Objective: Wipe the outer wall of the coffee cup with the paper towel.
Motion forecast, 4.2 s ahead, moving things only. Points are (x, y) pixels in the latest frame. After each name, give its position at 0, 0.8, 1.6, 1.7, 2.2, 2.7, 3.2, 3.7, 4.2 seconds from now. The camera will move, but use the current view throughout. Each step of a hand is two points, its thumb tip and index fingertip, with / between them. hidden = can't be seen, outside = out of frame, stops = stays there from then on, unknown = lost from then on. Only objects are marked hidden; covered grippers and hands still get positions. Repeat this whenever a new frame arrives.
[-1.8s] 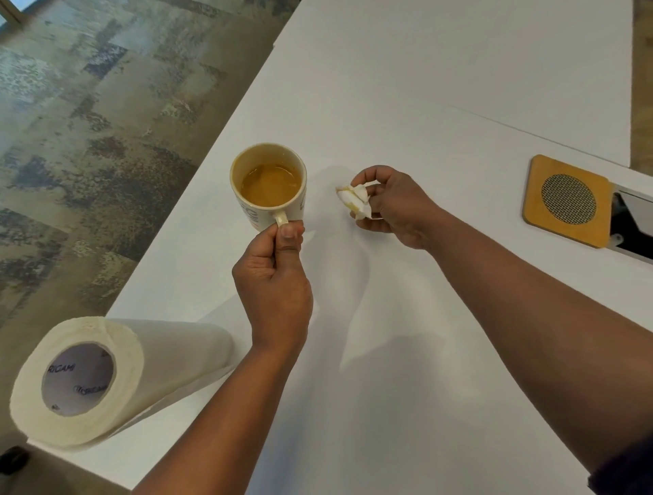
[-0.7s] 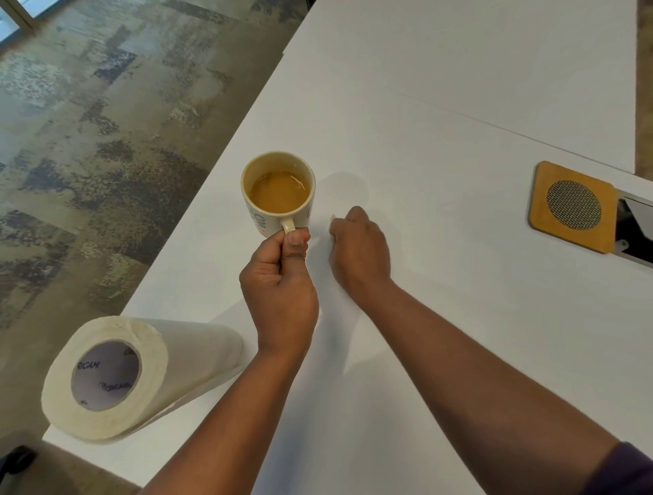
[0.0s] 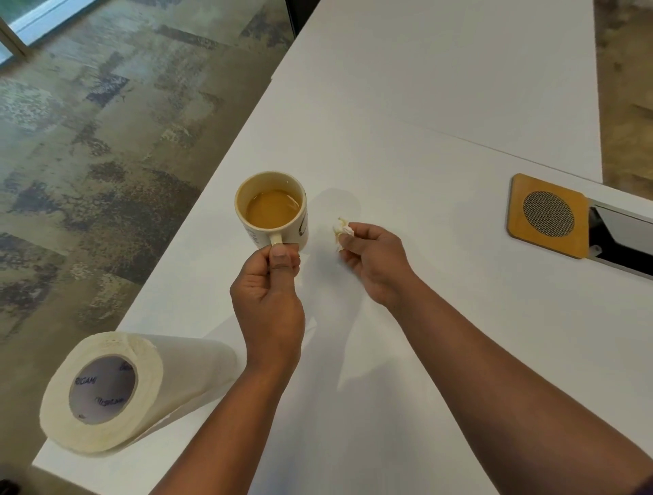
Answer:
cream coffee mug with black lettering: (272, 210) (303, 210) (302, 202) (309, 204) (329, 218) (315, 209) (338, 227) (318, 207) (336, 208)
crumpled stained paper towel: (342, 234) (337, 216) (319, 257) (322, 257) (327, 258) (333, 259) (340, 255) (347, 251) hidden
left hand: (277, 246)/(294, 247) (291, 232)/(311, 239) (288, 221)/(314, 244) (290, 223)/(316, 253) (311, 237)/(334, 266) (297, 229)/(322, 253) (318, 244)/(339, 286) (301, 226)/(325, 255) (316, 229)/(337, 266)
right hand: (339, 239)/(340, 230) (332, 227)/(325, 206) (318, 265)/(314, 247) (311, 266)/(305, 250) (328, 234)/(317, 229) (332, 269)/(337, 255) (318, 255)/(308, 257) (346, 260)/(347, 241) (314, 265)/(307, 245)

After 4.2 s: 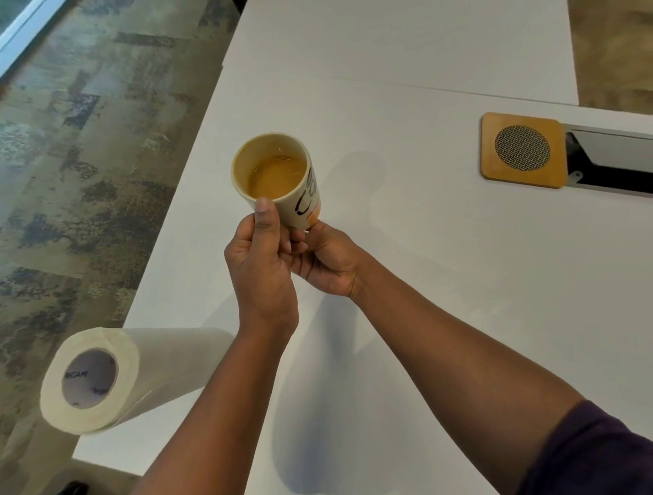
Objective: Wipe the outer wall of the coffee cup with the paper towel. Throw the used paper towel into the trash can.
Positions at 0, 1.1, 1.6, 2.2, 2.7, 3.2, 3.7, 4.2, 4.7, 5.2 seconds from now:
cream coffee mug with black lettering: (276, 181) (277, 181) (270, 183) (265, 181) (271, 185) (272, 191) stops
crumpled stained paper towel: hidden hidden (304, 238) (314, 257) (351, 242) (349, 240) (339, 240) (333, 244) (313, 253) (242, 405)
left hand: (263, 204)/(289, 236) (263, 204)/(292, 228) (260, 207)/(285, 225) (252, 205)/(276, 223) (260, 207)/(283, 220) (264, 212)/(285, 224) (264, 218)/(286, 220) (266, 215)/(265, 219) (317, 252)/(297, 243) (245, 416)/(228, 407)
right hand: (284, 241)/(273, 223) (290, 199)/(275, 202) (305, 246)/(301, 228) (320, 261)/(316, 248) (354, 244)/(351, 233) (352, 242)/(351, 231) (343, 243)/(341, 230) (336, 246)/(334, 234) (319, 261)/(317, 249) (290, 367)/(269, 353)

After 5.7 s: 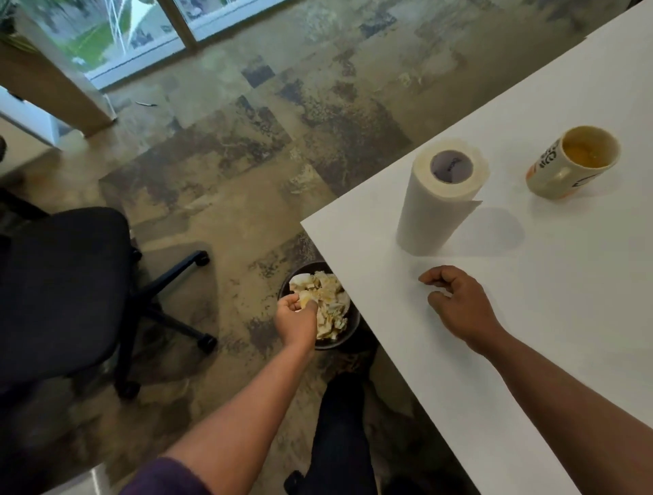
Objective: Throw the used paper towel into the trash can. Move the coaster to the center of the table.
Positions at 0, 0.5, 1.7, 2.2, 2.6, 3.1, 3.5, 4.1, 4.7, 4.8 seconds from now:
left hand: (313, 300)/(301, 297) (322, 266)/(322, 261) outside outside outside outside (648, 361)/outside (612, 392)/(624, 362) (611, 388)/(622, 368) (612, 388)/(621, 368)
right hand: (435, 296)/(423, 280) (438, 296)/(423, 284) outside outside outside outside outside outside outside outside

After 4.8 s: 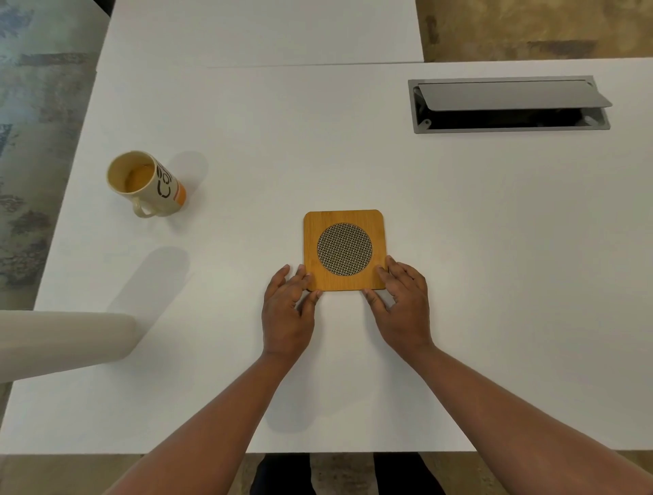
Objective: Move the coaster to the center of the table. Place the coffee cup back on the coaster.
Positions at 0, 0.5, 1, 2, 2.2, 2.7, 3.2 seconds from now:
cream coffee mug with black lettering: (147, 185) (147, 185) (146, 181) (161, 171) (194, 173) (311, 201) (347, 235)
left hand: (314, 292)/(308, 274) (243, 255)/(217, 234) (128, 212)/(137, 205) (141, 204)/(133, 186) (172, 207)/(160, 183) (282, 235)/(282, 199) (318, 266)/(323, 230)
right hand: (369, 290)/(380, 269) (305, 235)/(298, 230) (145, 206)/(142, 214) (149, 200)/(137, 205) (181, 203)/(171, 206) (304, 237)/(294, 239) (345, 268)/(335, 271)

